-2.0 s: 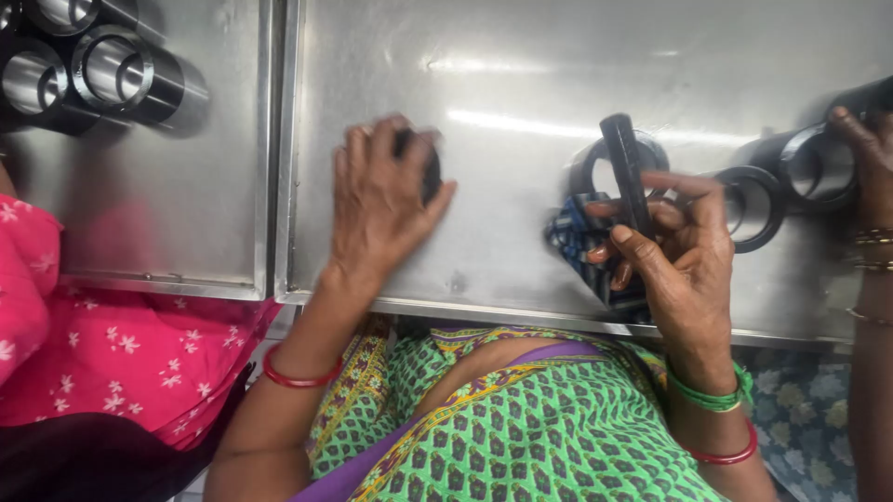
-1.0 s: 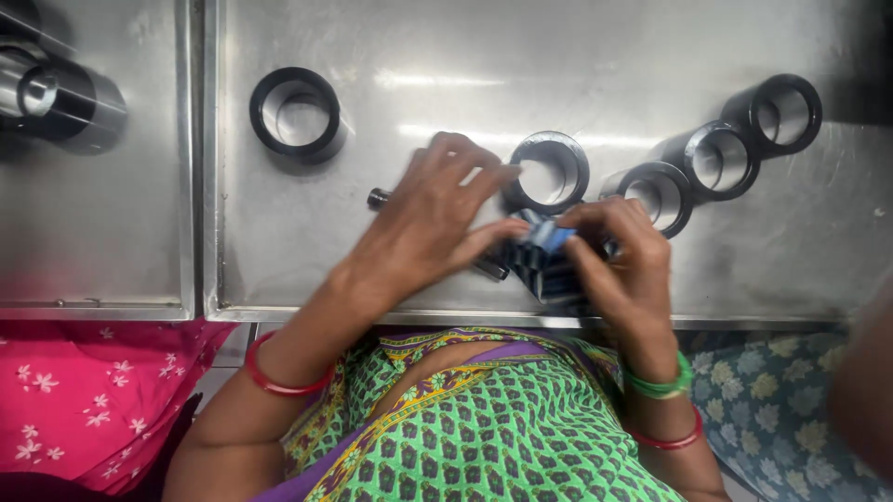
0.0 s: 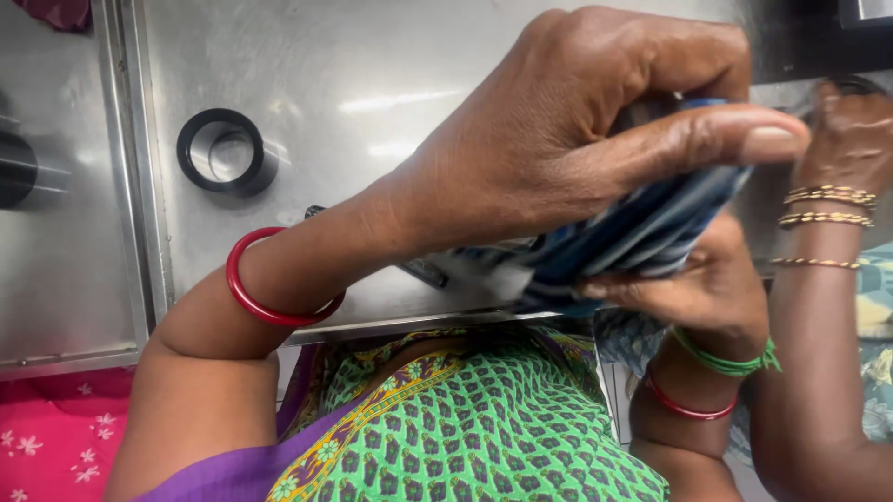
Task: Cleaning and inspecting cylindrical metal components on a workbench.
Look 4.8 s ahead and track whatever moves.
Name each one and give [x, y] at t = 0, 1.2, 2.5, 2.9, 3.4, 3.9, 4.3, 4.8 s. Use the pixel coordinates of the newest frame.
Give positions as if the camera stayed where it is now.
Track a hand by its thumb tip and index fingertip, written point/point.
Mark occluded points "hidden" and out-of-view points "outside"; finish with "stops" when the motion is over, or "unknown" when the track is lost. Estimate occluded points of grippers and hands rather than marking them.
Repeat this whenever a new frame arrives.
blue striped cloth: [635, 223] [534, 168] [515, 153] [673, 242] [720, 241] [574, 180] [528, 221] [537, 224]
black metal sleeve: hidden [499, 225] [471, 185] [434, 171] [364, 33] stops
black metal sleeve: [580, 195] [580, 195] [580, 195] [580, 195] [580, 195] [545, 204] [507, 222] [533, 243]
left hand: [757, 128]/[665, 140] [462, 165]/[486, 181] [452, 121]/[500, 145] [412, 110]/[484, 136] [462, 156]/[460, 99] [537, 155]/[559, 186] [484, 150]/[503, 174] [514, 144]/[543, 167]

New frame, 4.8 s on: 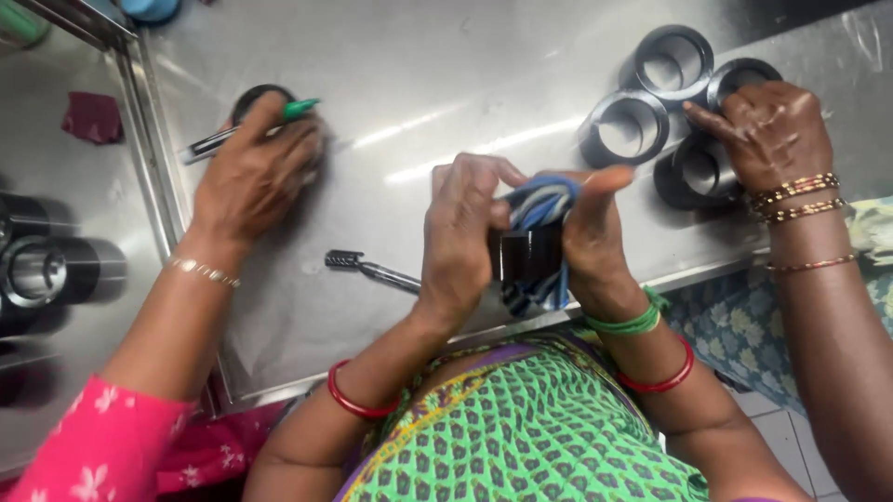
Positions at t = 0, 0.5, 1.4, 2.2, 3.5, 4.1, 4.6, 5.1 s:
blue striped cloth: [541, 223] [560, 204] [657, 256] [633, 248] [556, 263] [618, 259] [682, 241] [685, 244]
black metal sleeve: [527, 255] [505, 219] [291, 141] [199, 104] [199, 104] hidden hidden hidden
black metal sleeve: hidden hidden hidden outside [511, 317] [500, 267] [373, 258] [243, 133]
left hand: [480, 170]/[518, 184] [478, 160]/[529, 170] [325, 145]/[307, 94] [570, 29]/outside [516, 188]/[533, 189] [473, 165]/[562, 175] [416, 201]/[450, 180] [393, 109]/[376, 68]
right hand: [721, 108]/[752, 143] [711, 104]/[751, 132] [677, 236]/[672, 222] [651, 229]/[660, 205] [571, 198]/[545, 222] [649, 271]/[664, 236] [708, 202]/[724, 215] [704, 212]/[728, 221]

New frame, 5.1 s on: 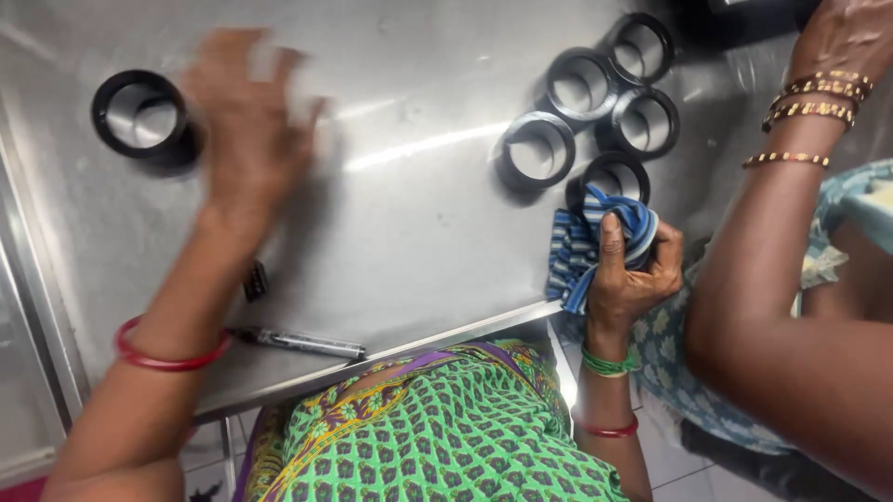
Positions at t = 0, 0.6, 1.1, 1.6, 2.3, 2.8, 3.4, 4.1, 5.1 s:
blue striped cloth: [597, 244] [563, 252] [613, 254] [578, 211] [480, 216] [482, 267] [456, 226] [617, 212] [444, 184]
black metal sleeve: [536, 151] [536, 151] [536, 151] [443, 243] [433, 236] [467, 259] [403, 228] [259, 110] [243, 106]
black metal sleeve: [579, 85] [531, 75] [470, 138] [409, 193] [409, 193] [409, 193] [409, 193] [409, 193] [405, 261]
black metal sleeve: [642, 123] [609, 113] [571, 151] [515, 189] stops
left hand: [322, 115]/[303, 73] [597, 149]/[614, 106] [529, 206]/[541, 147] [465, 288]/[456, 264] [391, 197]/[418, 190] [458, 197]/[457, 206] [361, 169]/[415, 170] [305, 119]/[282, 83] [378, 203]/[410, 221]
right hand: [611, 215]/[631, 223] [672, 117]/[633, 79] [620, 143]/[579, 131] [605, 179]/[609, 174] [689, 197]/[642, 203] [623, 252]/[631, 208] [636, 239]/[638, 205] [659, 192]/[649, 166] [688, 175]/[644, 177]

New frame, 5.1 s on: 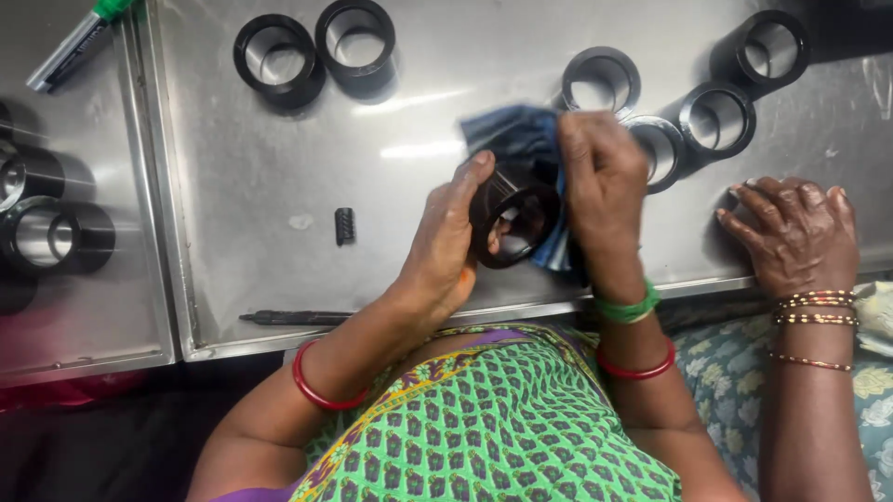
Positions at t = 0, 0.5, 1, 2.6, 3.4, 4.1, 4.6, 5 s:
blue striped cloth: [530, 160] [535, 224] [581, 217] [628, 231] [647, 239] [765, 311] [604, 167] [571, 216]
black metal sleeve: [513, 220] [525, 236] [553, 205] [278, 139] stops
black metal sleeve: [593, 237] [593, 237] [593, 237] [593, 237] [584, 221] [580, 214] [564, 213] [552, 264]
left hand: [476, 165]/[501, 188] [510, 159]/[522, 157] [503, 145]/[546, 155] [574, 223]/[558, 132] [803, 234]/[748, 172] [587, 260]/[581, 240] [543, 151]/[564, 179] [525, 165]/[551, 172]
right hand: [813, 188]/[756, 185] [773, 227]/[774, 201] [755, 227]/[749, 203] [761, 246]/[752, 219] [740, 228]/[750, 202] [743, 228]/[742, 195] [744, 216]/[732, 205] [750, 230]/[738, 209]

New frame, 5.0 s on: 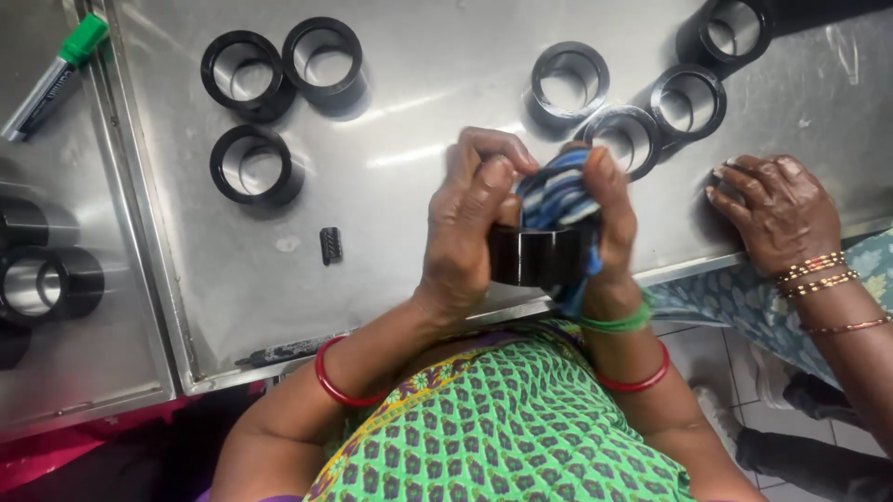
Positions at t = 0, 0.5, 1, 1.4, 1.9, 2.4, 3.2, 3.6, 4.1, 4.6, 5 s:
blue striped cloth: [562, 202] [556, 178] [566, 204] [727, 225] [675, 215] [646, 202] [541, 185] [553, 177] [631, 217] [655, 120] [607, 171]
black metal sleeve: [540, 255] [524, 215] [500, 204] [434, 170] [293, 132] stops
black metal sleeve: [568, 84] [568, 84] [568, 84] [568, 84] [568, 84] [499, 141] [512, 225] [529, 203] [540, 207] [401, 108] [355, 114]
left hand: [493, 160]/[522, 164] [474, 129]/[510, 155] [479, 136]/[537, 153] [493, 185]/[476, 122] [476, 133]/[510, 96] [538, 165]/[524, 162] [453, 145]/[485, 179] [481, 119]/[520, 142] [520, 136]/[558, 161] [442, 124]/[440, 90] [461, 137]/[468, 111]
right hand: [743, 196]/[729, 176] [749, 191]/[731, 175] [742, 197]/[720, 189] [763, 199]/[765, 177] [721, 211]/[726, 177] [735, 189]/[730, 167] [748, 176]/[730, 174] [745, 158]/[744, 158] [748, 176]/[761, 173] [748, 163]/[756, 154] [742, 153]/[756, 159]

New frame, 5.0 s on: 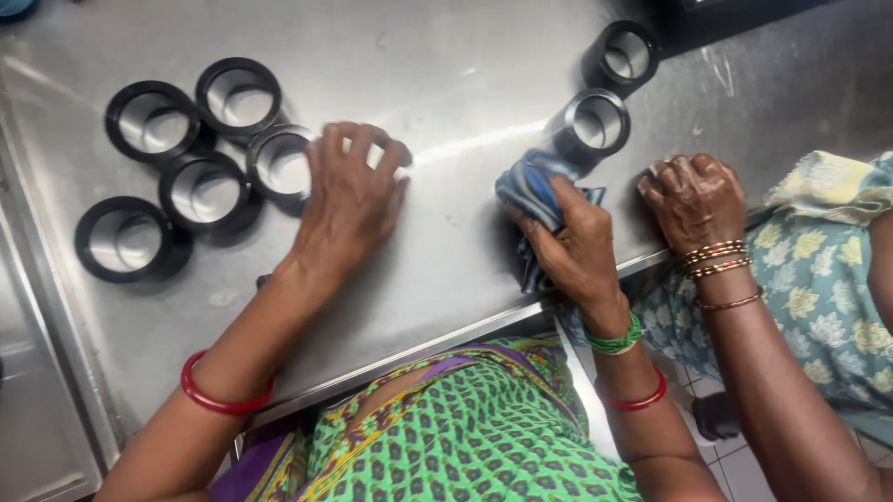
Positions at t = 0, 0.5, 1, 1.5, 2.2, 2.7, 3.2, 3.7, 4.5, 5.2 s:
blue striped cloth: [541, 198] [558, 251] [495, 203] [634, 211] [513, 202] [504, 254] [522, 248] [570, 257] [574, 218] [644, 30]
black metal sleeve: [541, 181] [542, 199] [532, 214] [520, 232] [473, 235] [453, 272] [457, 233] [421, 207] [289, 90] [229, 101]
left hand: [399, 181]/[404, 157] [510, 241]/[513, 220] [446, 189]/[446, 177] [532, 283]/[524, 246] [436, 181]/[465, 194] [419, 199]/[453, 202] [402, 181]/[454, 186] [488, 183]/[452, 128] [329, 126]/[321, 68] [276, 120]/[248, 82]
right hand: [653, 177]/[665, 181] [643, 180]/[653, 194] [658, 174]/[673, 180] [647, 180]/[673, 174] [663, 186]/[673, 195] [664, 207]/[668, 208] [538, 235]/[537, 218] [616, 209]/[600, 211] [616, 164]/[606, 185] [623, 47]/[646, 24]

